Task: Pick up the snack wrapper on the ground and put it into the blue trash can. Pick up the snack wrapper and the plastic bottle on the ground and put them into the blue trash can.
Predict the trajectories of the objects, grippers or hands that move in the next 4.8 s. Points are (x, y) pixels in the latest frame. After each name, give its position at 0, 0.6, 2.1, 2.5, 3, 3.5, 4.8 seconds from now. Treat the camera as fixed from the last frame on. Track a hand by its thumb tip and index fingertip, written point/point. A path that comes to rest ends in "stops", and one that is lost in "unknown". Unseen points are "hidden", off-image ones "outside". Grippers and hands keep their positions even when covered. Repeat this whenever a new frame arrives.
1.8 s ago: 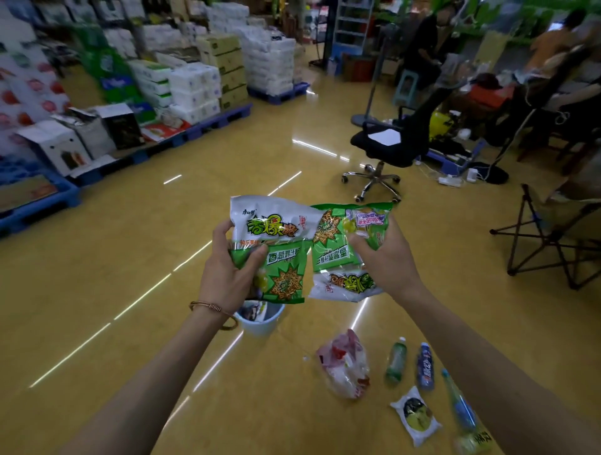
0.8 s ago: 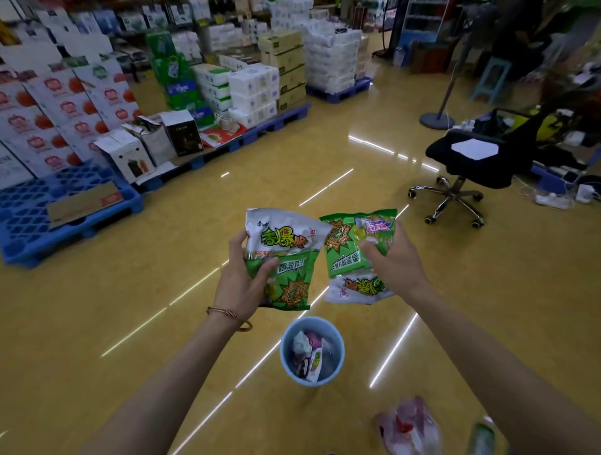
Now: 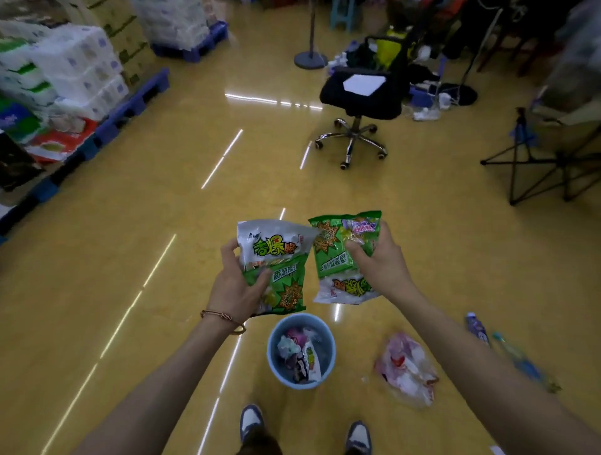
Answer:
green and white snack wrapper: (275, 265) (281, 291) (292, 349) (292, 344) (293, 356) stops
green and white snack wrapper: (345, 257) (331, 284) (307, 352) (304, 347) (303, 349) (304, 339) hidden
left hand: (268, 269)/(245, 243) (282, 294)/(271, 278) (299, 367)/(299, 342) (301, 362)/(301, 337) (301, 331)/(299, 322) (322, 305)/(323, 291) outside
right hand: (347, 237)/(358, 225) (337, 273)/(345, 263) (309, 347)/(310, 350) (304, 342)/(308, 346) (303, 327)/(308, 330) (324, 293)/(328, 286) outside

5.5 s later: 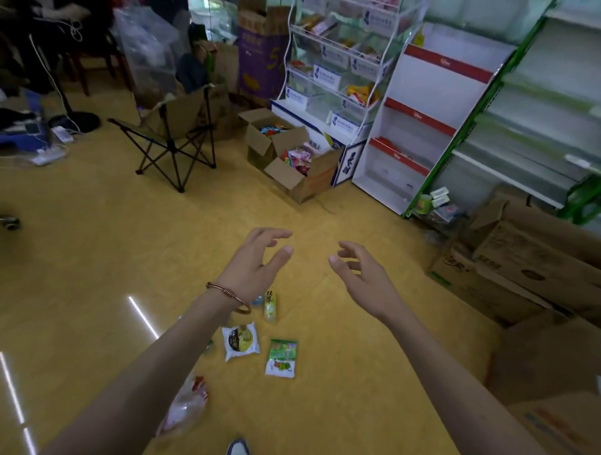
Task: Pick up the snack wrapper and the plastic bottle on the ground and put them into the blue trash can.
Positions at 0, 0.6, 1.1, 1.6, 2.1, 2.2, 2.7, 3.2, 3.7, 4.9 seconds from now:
left hand: (289, 245)/(294, 232) (288, 184)/(285, 180) (270, 183)/(258, 178) (249, 213)/(239, 210) (256, 231)/(245, 230) (256, 236)/(246, 235) (260, 296)/(246, 294) (259, 325)/(247, 321) (282, 349)/(267, 346) (280, 338)/(270, 343)
right hand: (331, 253)/(339, 237) (318, 181)/(318, 174) (288, 182)/(280, 176) (267, 206)/(260, 200) (267, 217)/(253, 212) (265, 225)/(251, 220) (268, 278)/(257, 273) (271, 308)/(256, 304) (273, 309)/(261, 311) (278, 322)/(265, 316)

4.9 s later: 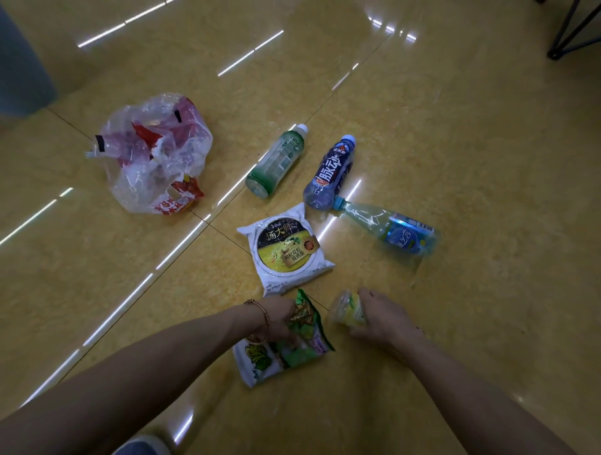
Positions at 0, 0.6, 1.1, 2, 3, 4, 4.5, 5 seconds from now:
green and white snack wrapper: (284, 342) (282, 323) (292, 202) hidden hidden hidden hidden hidden
yellow-label plastic bottle: (368, 317) (363, 319) (417, 216) hidden hidden hidden hidden hidden
left hand: (304, 345)/(291, 321) (305, 312)/(293, 298) (318, 176)/(276, 204) unknown
right hand: (348, 330)/(356, 289) (323, 302)/(344, 281) (370, 193)/(397, 169) unknown

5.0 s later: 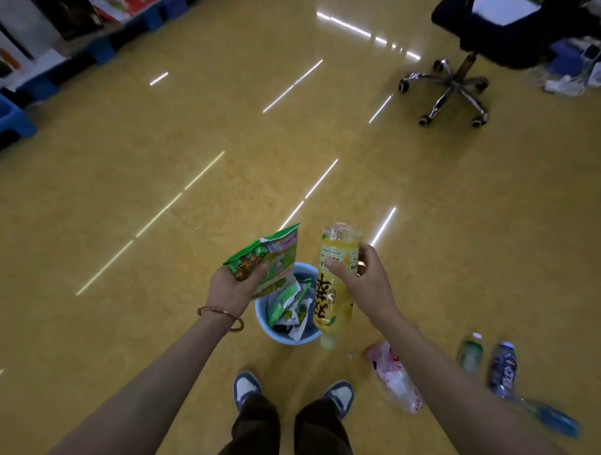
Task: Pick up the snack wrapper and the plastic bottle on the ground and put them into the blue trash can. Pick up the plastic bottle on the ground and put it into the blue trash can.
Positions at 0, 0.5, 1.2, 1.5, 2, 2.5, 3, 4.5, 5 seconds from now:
green and white snack wrapper: (269, 263) (275, 274) (292, 292) (292, 291) (288, 292) (287, 307) stops
yellow-label plastic bottle: (335, 283) (319, 287) (308, 300) (303, 301) (299, 302) (304, 305) stops
left hand: (267, 263)/(258, 283) (271, 280)/(265, 279) (285, 289)/(289, 272) (282, 310)/(285, 282) (278, 303)/(281, 280) (293, 295)/(289, 274) (351, 259)/(356, 239) unknown
right hand: (327, 258)/(345, 241) (314, 280)/(333, 268) (303, 292)/(317, 274) (300, 291)/(315, 274) (295, 288)/(309, 270) (310, 289)/(334, 272) (366, 250)/(394, 234) unknown

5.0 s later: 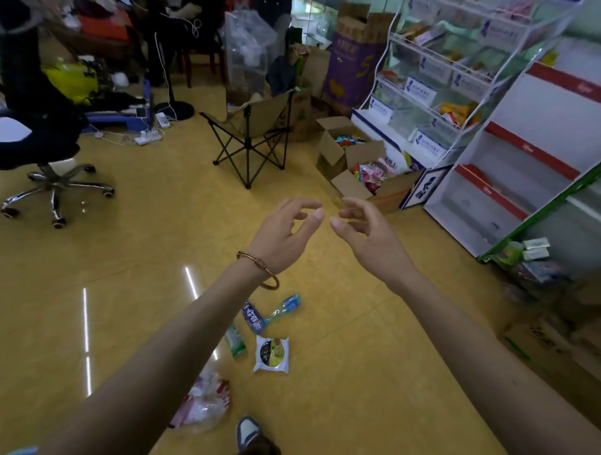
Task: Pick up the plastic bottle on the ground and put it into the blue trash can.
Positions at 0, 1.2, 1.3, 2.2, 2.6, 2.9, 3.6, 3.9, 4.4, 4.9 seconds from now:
green bottle with white cap: (235, 341) (235, 341) (235, 341) (235, 341) (235, 341) (232, 336) (229, 336) (220, 327) (228, 298) (170, 227)
dark blue-label bottle with blue cap: (253, 316) (253, 316) (253, 316) (253, 316) (253, 316) (251, 316) (249, 321) (238, 307) (245, 263) (192, 182)
left hand: (320, 211)/(324, 204) (233, 155)/(223, 156) (232, 169)/(220, 170) (219, 302)/(203, 305) (234, 326)/(214, 325) (239, 323)/(215, 319) (239, 332)/(223, 336) (231, 321)/(217, 327) (237, 278)/(218, 284) (191, 206)/(154, 214)
right hand: (332, 216)/(342, 195) (246, 152)/(235, 138) (243, 163)/(232, 151) (236, 290)/(234, 278) (241, 315)/(241, 298) (235, 314)/(240, 293) (244, 327)/(243, 312) (234, 312)/(230, 298) (239, 266)/(230, 249) (194, 187)/(163, 165)

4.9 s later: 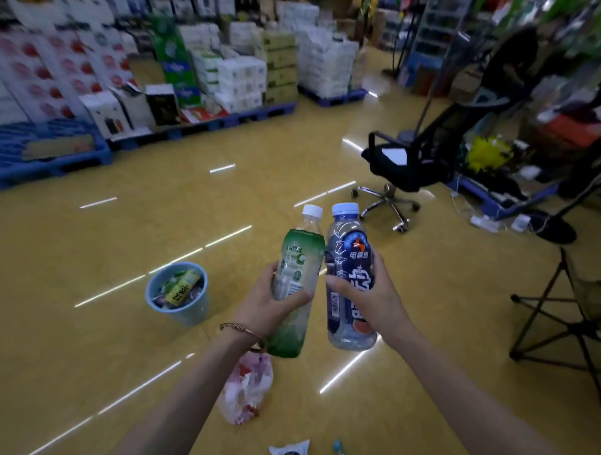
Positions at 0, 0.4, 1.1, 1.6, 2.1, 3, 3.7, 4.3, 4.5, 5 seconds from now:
green bottle with white cap: (296, 284) outside outside outside outside (110, 158) (155, 237) (162, 254) stops
dark blue-label bottle with blue cap: (350, 279) (154, 205) outside outside (57, 119) (158, 202) (188, 276) (187, 289) (187, 288) (182, 290)
left hand: (311, 292)/(291, 263) (99, 209)/(112, 190) outside outside (28, 115)/(28, 117) (141, 197)/(150, 192) (168, 262)/(171, 255) (175, 275)/(172, 268) (176, 277)/(173, 268) (172, 277)/(167, 266)
right hand: (326, 282)/(353, 243) (125, 205)/(179, 186) outside outside (41, 111)/(78, 120) (150, 198)/(165, 196) (178, 270)/(194, 274) (182, 278)/(199, 287) (182, 278)/(202, 286) (180, 274)/(199, 291)

